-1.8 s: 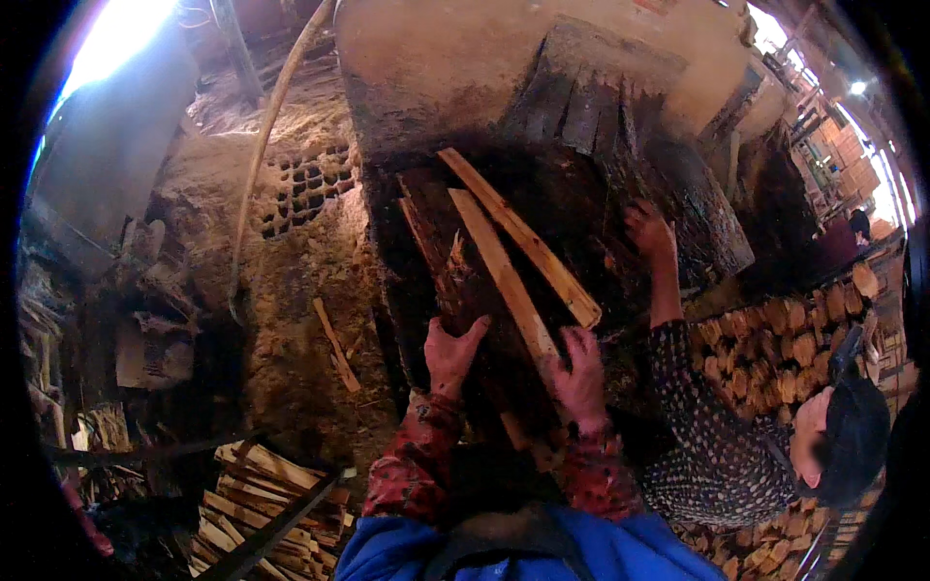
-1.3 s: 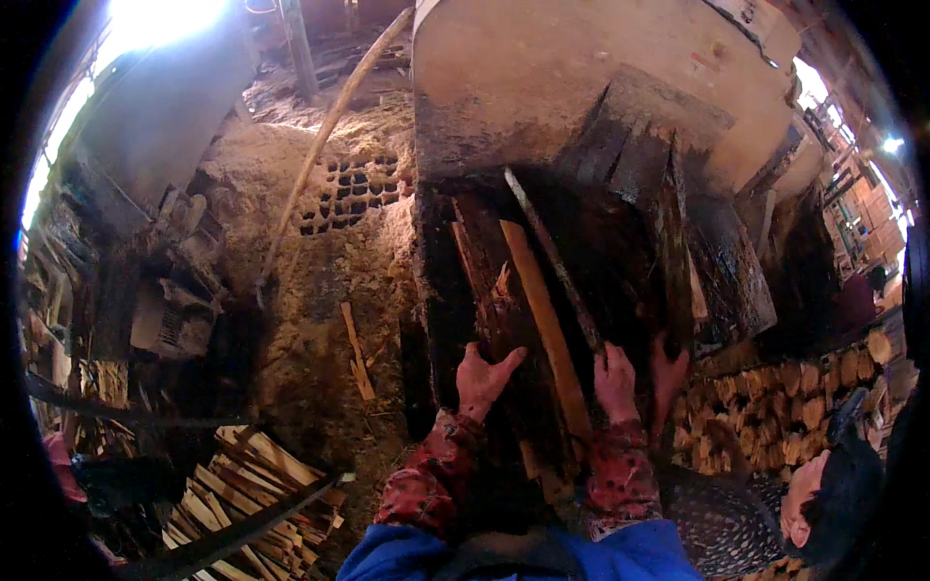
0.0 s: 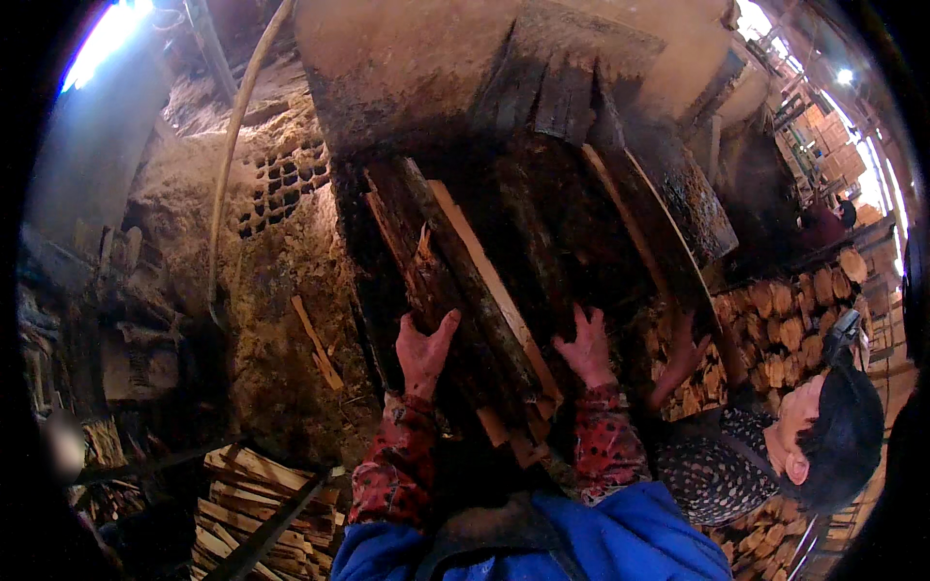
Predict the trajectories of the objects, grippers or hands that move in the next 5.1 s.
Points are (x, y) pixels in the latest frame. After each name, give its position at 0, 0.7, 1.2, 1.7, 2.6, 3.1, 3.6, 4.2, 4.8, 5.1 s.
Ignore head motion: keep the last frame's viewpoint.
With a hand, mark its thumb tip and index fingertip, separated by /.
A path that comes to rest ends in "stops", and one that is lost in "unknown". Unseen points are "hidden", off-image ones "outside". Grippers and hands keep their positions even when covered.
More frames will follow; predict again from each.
dark bark slab: (538, 247) (485, 266) stops
mottled bark slab: (626, 222) (626, 222) (622, 237) (572, 254) (437, 272) (445, 265) stops
left hand: (448, 316)/(428, 312) (442, 316)/(419, 311) (428, 325)/(410, 319) (442, 319)/(425, 313) (442, 317)/(427, 316) (447, 317)/(419, 313) (440, 315)/(423, 311) stops
right hand: (559, 338)/(580, 305) (542, 332)/(555, 305) (639, 326)/(652, 304) (589, 372)/(596, 362) (479, 383)/(495, 344) (478, 379)/(495, 339) (473, 377)/(491, 336) (472, 378)/(494, 336) (540, 342)/(557, 317) (650, 297)/(662, 291)

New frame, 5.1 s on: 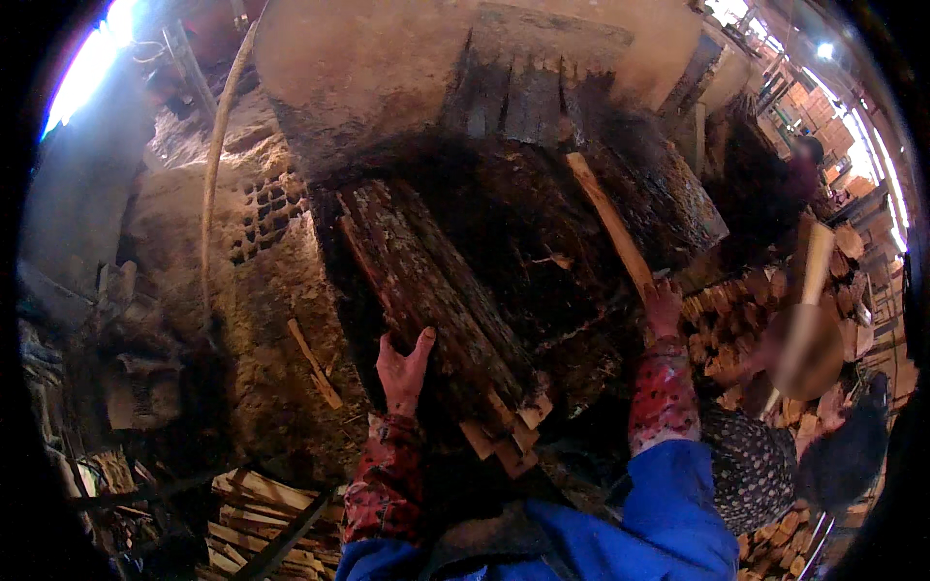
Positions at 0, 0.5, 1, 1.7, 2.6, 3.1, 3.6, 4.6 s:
orange wood slab with brown bark: (613, 228) (605, 279) (471, 264) (449, 282) stops
right hand: (640, 293)/(652, 286) (608, 342)/(614, 337) (527, 363)/(537, 342) (485, 379)/(495, 351) (481, 375)/(495, 347) (483, 376)/(497, 347) stops

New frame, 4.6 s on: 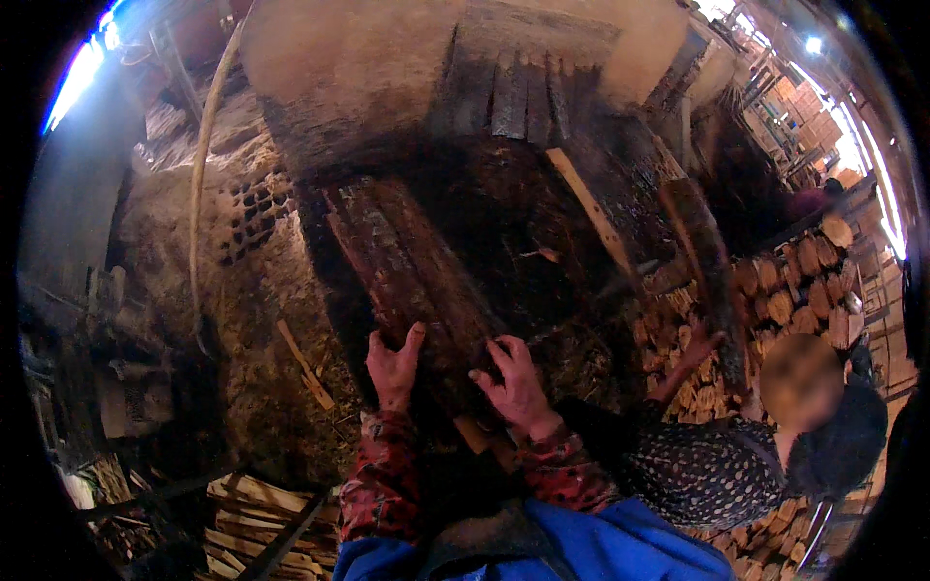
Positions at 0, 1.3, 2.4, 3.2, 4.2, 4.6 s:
pale slab with patchy bark: (594, 218) (489, 271) (405, 270) (413, 281) stops
right hand: (476, 372)/(488, 342) (532, 354)/(539, 334) (457, 358)/(459, 321) (465, 358)/(471, 324) (527, 332)/(529, 312) (540, 336)/(532, 322)

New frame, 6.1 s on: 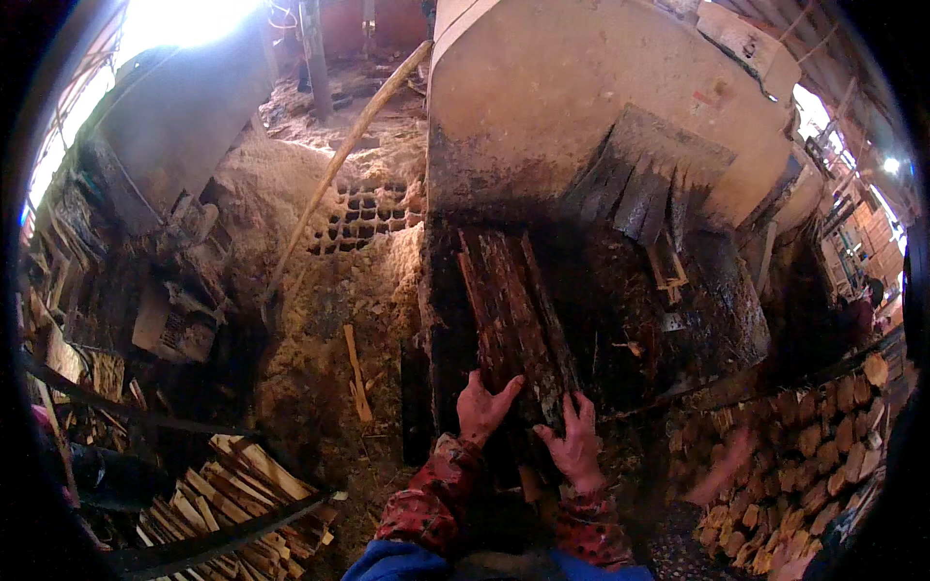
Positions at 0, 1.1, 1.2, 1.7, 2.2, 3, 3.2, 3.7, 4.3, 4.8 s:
thin dark bark slab: hidden (572, 298) (569, 297) (577, 302) (564, 315) (569, 314) (568, 314) (573, 315) (559, 312) (559, 312)
left hand: (518, 381)/(486, 377) (497, 379)/(472, 370) (497, 381)/(473, 371) (502, 382)/(477, 374) (495, 383)/(474, 375) (500, 379)/(482, 374) (497, 378)/(480, 374) (504, 381)/(480, 373) (507, 381)/(488, 381) (512, 382)/(486, 379)
right hand: (537, 428)/(569, 396) (589, 382)/(604, 356) (586, 382)/(602, 354) (594, 395)/(599, 379) (583, 414)/(589, 399) stops

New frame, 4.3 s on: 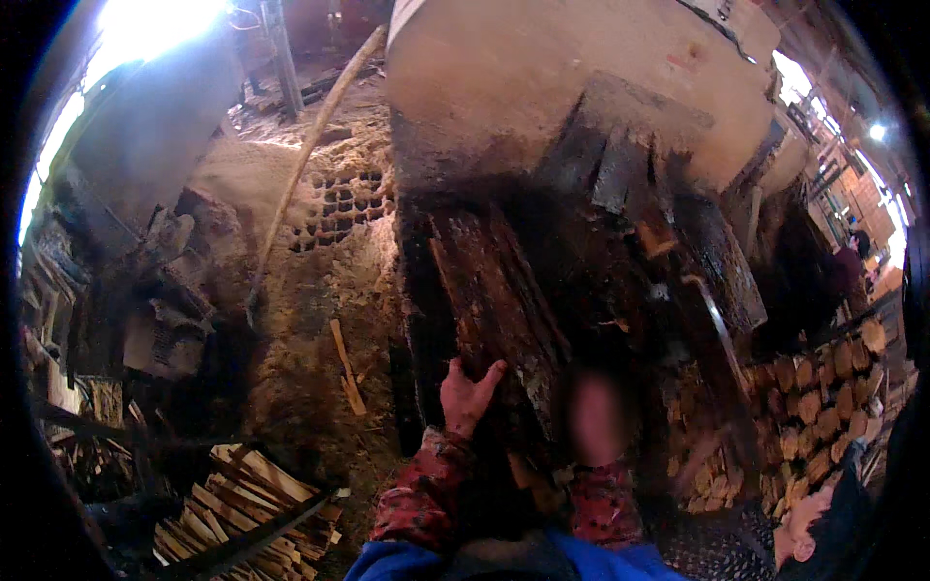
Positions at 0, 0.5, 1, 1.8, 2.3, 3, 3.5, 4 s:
wide dark bark slab: hidden hidden hidden (624, 283) (567, 304) (566, 296) (568, 291) (544, 312)
left hand: (490, 366)/(472, 367) (494, 367)/(469, 365) (509, 363)/(476, 362) (528, 364)/(491, 363) (483, 364)/(457, 359) (480, 362)/(460, 354) (479, 366)/(462, 360) (481, 366)/(457, 363)
right hand: (577, 398)/(582, 378) (575, 395)/(579, 376) (583, 396)/(586, 376) (584, 397)/(593, 375) (578, 391)/(585, 373) (593, 369)/(600, 364) (598, 361)/(604, 360) (560, 401)/(578, 376)

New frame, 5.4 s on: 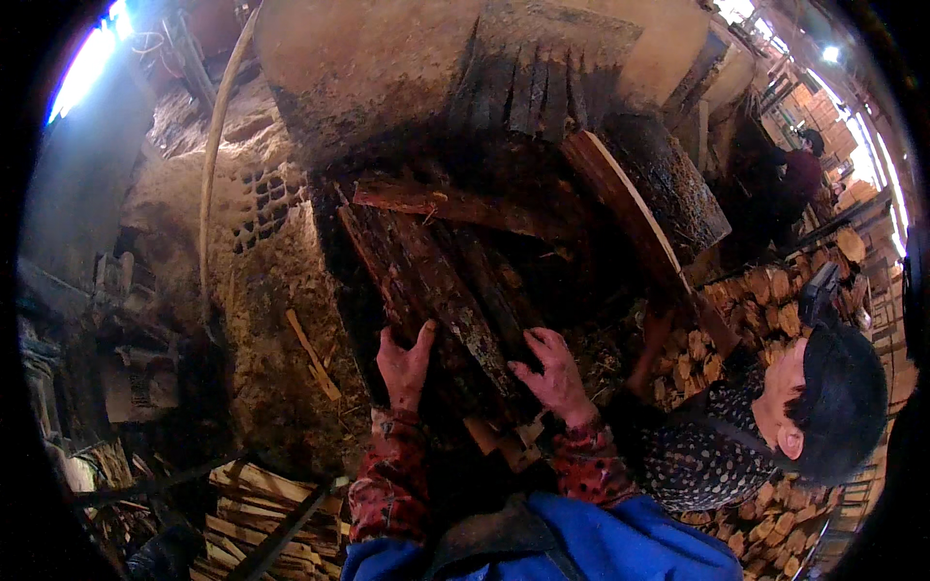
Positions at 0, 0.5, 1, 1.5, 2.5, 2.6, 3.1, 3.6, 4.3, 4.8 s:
stack of bark-covered wood slabs: (443, 305) (443, 305) (443, 305) (443, 305) (443, 305) (443, 305) (443, 305) (444, 310) (441, 355) (435, 352)
reddish bark slab: (465, 208) (465, 208) (433, 206) (434, 250) (445, 269) (445, 269) (445, 269) (445, 271) (441, 320) (429, 320)
reddish bark slab with pale face: hidden hidden (535, 212) (535, 212) (523, 240) (490, 238) (476, 235) (474, 234) (481, 279) (464, 281)
left hand: (422, 327)/(404, 328) (427, 326)/(407, 322) (425, 329)/(406, 325) (427, 330)/(409, 327) (417, 331)/(399, 329) (416, 330)/(399, 327) (420, 329)/(398, 323) (414, 325)/(400, 321) (394, 399)/(396, 401) (417, 383)/(433, 382)
right hand: (515, 367)/(529, 335) (519, 289)/(530, 256) (506, 247)/(506, 211) (477, 315)/(500, 281) (560, 290)/(564, 273) (533, 286)/(531, 269) (526, 295)/(539, 281) (520, 313)/(535, 315) (524, 364)/(523, 364) (506, 372)/(501, 372)

